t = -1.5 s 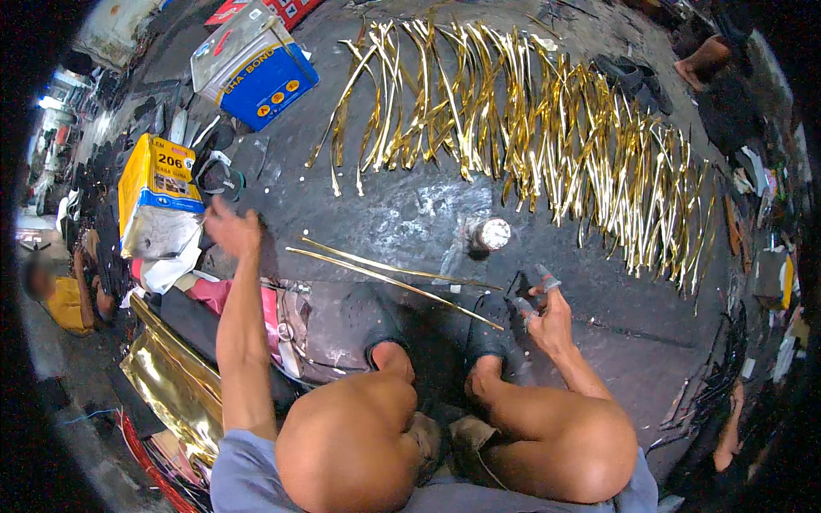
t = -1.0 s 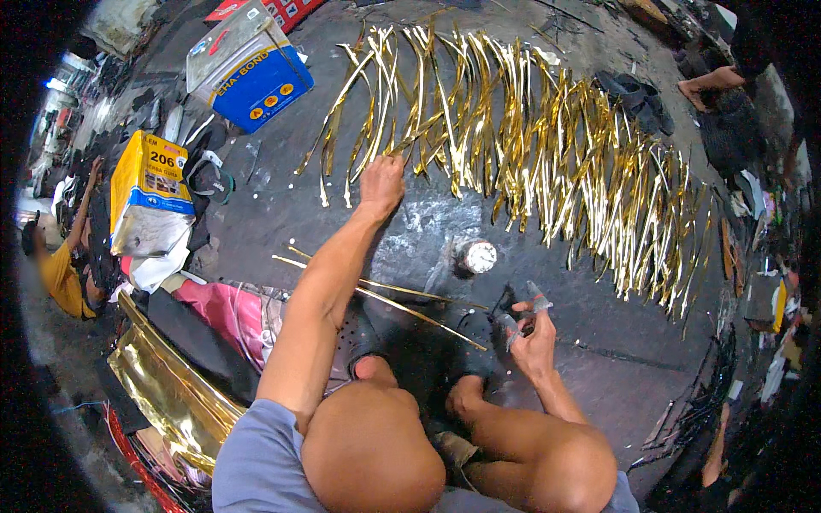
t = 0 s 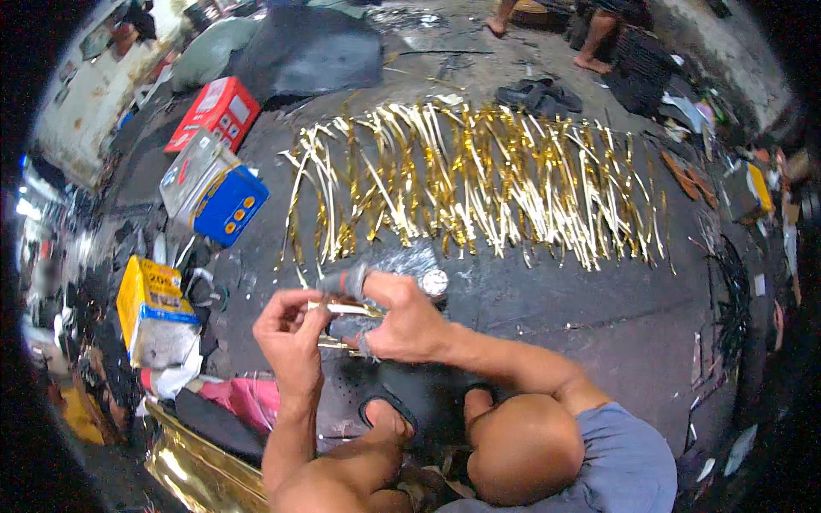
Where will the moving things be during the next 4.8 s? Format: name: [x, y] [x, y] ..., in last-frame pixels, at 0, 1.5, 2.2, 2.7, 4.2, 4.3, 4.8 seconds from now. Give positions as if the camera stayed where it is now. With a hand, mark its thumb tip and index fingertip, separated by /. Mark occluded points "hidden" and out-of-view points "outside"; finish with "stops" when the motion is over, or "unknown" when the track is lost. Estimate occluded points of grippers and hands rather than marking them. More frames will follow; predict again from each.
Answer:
gold foil strip: [349, 309] [363, 357] [375, 348] [375, 348] hidden hidden hidden
gold foil strip: hidden hidden hidden hidden [330, 114] [358, 115] [626, 226]
gold foil strip: hidden hidden hidden hidden [340, 107] [399, 73] [633, 309]
left hand: [322, 304]/[318, 296] [254, 324]/[258, 330] [286, 274]/[276, 271] [284, 263]/[283, 261] [309, 40]/[319, 51] outside [679, 199]/[659, 213]
right hand: [347, 335]/[331, 288] [471, 381]/[467, 367] [490, 367]/[487, 350] [491, 360]/[485, 344] [562, 257]/[572, 227] [617, 252]/[649, 212] [720, 246]/[728, 210]

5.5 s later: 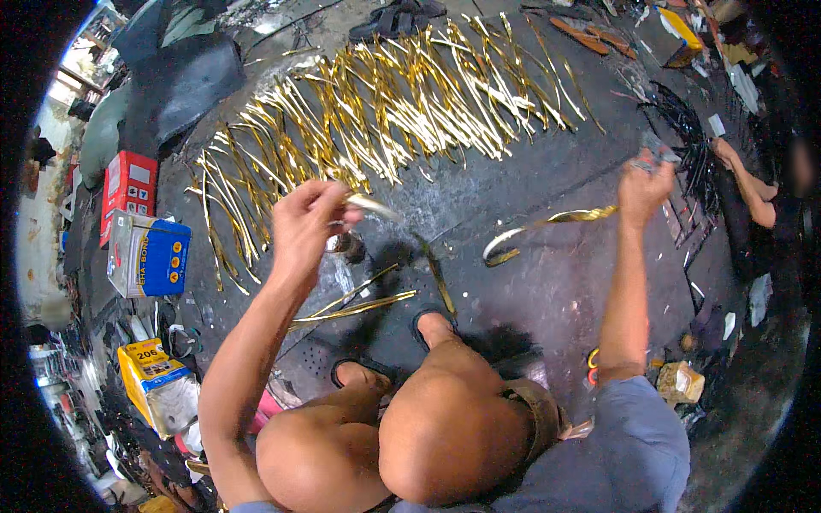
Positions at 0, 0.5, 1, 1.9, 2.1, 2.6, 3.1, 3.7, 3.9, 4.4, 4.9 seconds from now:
gold foil strip: [417, 240] [340, 259] [332, 274] [314, 297] [303, 302] [341, 331] [329, 329] hidden hidden hidden hidden
gold foil strip: [552, 221] [600, 217] [600, 217] [600, 217] [600, 217] [600, 217] [601, 214] [399, 254] [367, 254] [344, 281] [322, 286]
left hand: [341, 185]/[348, 191] [299, 243]/[301, 246] [279, 278]/[280, 287] [259, 310]/[257, 307] [230, 314]/[229, 310] [228, 349]/[235, 353] [246, 325]/[242, 323] [349, 265]/[346, 259] [332, 270]/[330, 267] [308, 277]/[308, 272] [312, 281]/[313, 272]
right hand: [637, 150]/[648, 140] [340, 281]/[328, 238] [314, 297]/[295, 280] [318, 326]/[302, 309] [348, 325]/[332, 312] [461, 315]/[461, 303] [555, 249]/[560, 220] [379, 296]/[361, 250] [363, 287]/[345, 239] [335, 291]/[328, 274] [331, 288]/[314, 275]

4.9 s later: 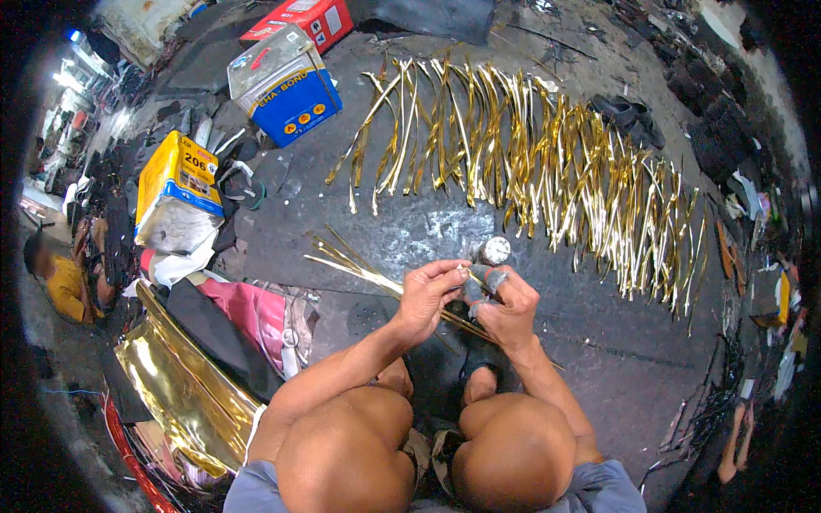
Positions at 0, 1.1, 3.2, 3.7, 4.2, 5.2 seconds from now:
gold foil strip: [494, 295] [399, 311] hidden hidden hidden hidden
gold foil strip: hidden hidden [711, 250] [660, 276] [545, 293] [478, 274]
gold foil strip: hidden hidden [682, 315] [621, 430] stops
left hand: [461, 273]/[465, 266] [290, 241]/[290, 245] unknown
right hand: [477, 295]/[479, 274] [495, 377]/[498, 365] [641, 365]/[624, 337] [593, 398]/[629, 378] [550, 307]/[572, 281] [517, 335]/[525, 310]

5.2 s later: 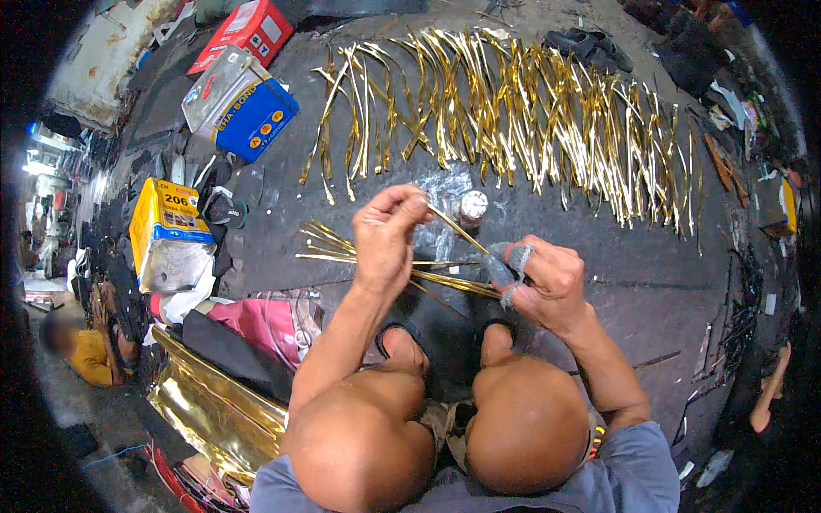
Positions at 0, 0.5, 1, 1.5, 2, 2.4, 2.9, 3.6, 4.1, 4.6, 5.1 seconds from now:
gold foil strip: [462, 232] [405, 291] [385, 272] hidden hidden hidden hidden hidden hidden hidden hidden
gold foil strip: [635, 366] [635, 366] [624, 367] [609, 354] [568, 302] [498, 252] [463, 234] [402, 247] [396, 267] hidden hidden
gold foil strip: [321, 122] [321, 122] [321, 122] [321, 122] [321, 122] [321, 122] [321, 122] [321, 122] [321, 122] [323, 108] [262, 47]
left hand: [420, 200]/[420, 192] [293, 230]/[298, 234] [300, 225]/[283, 212] [470, 283]/[477, 267] [497, 263]/[497, 258] [471, 243]/[470, 235] [443, 241]/[445, 233] [335, 206]/[337, 207] [299, 215]/[292, 219] [305, 176]/[297, 178] [259, 63]/[262, 73]
right hand: [506, 284]/[507, 256] [521, 354]/[521, 342] [572, 394]/[581, 371] [564, 355]/[577, 323] [513, 288]/[525, 257] [484, 270]/[489, 238] [467, 265]/[473, 255] [495, 309]/[492, 294] [511, 333]/[512, 319] [521, 318]/[521, 297] [528, 315]/[525, 298]

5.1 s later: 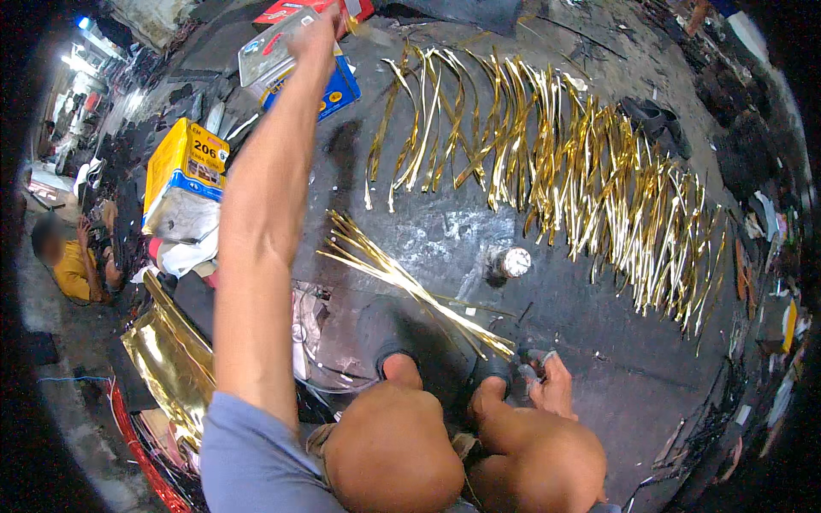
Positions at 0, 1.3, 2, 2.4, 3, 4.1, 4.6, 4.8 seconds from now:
gold foil strip: [349, 21] [470, 272] [424, 303] [416, 314] hidden hidden hidden hidden
gold foil strip: hidden [417, 127] [417, 127] [417, 127] [421, 126] [493, 294] [450, 313] [420, 301]
left hand: [340, 35]/[340, 48] [444, 256]/[448, 246] [360, 238]/[366, 236] [316, 229]/[316, 231] [397, 203]/[403, 197] [446, 238]/[442, 223] [433, 265]/[436, 262] [385, 238]/[388, 234]
right hand: [529, 376]/[532, 359] [468, 288]/[482, 268] [486, 345]/[487, 326] [519, 388]/[523, 374] [540, 375]/[540, 367] [456, 280]/[469, 245] [460, 309]/[469, 289] [466, 329]/[474, 311]

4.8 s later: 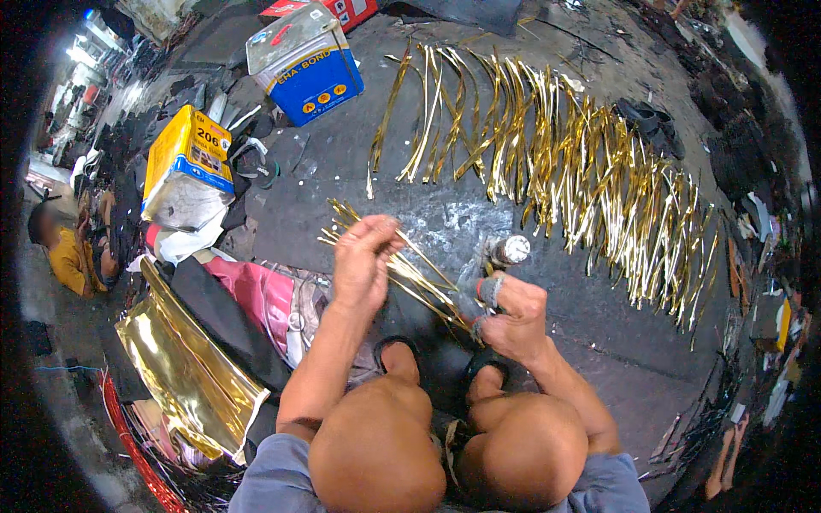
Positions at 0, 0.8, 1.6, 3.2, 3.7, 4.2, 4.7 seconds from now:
gold foil strip: [430, 264] [414, 293] hidden hidden hidden hidden hidden
gold foil strip: [385, 121] [385, 121] [394, 73] [598, 322] [510, 295] [507, 302] [441, 287]
gold foil strip: hidden hidden [395, 73] [573, 353] stops
left hand: [387, 222]/[389, 219] [323, 206]/[320, 209] [366, 85]/[363, 91] [593, 319]/[602, 296] [492, 271]/[491, 264] [479, 271]/[482, 267] [379, 219]/[381, 216]
right hand: [466, 311]/[474, 292] [515, 377]/[522, 368] [531, 361]/[527, 345] [623, 325]/[647, 295] [502, 304]/[508, 280] [495, 307]/[504, 285] [504, 358]/[510, 343]

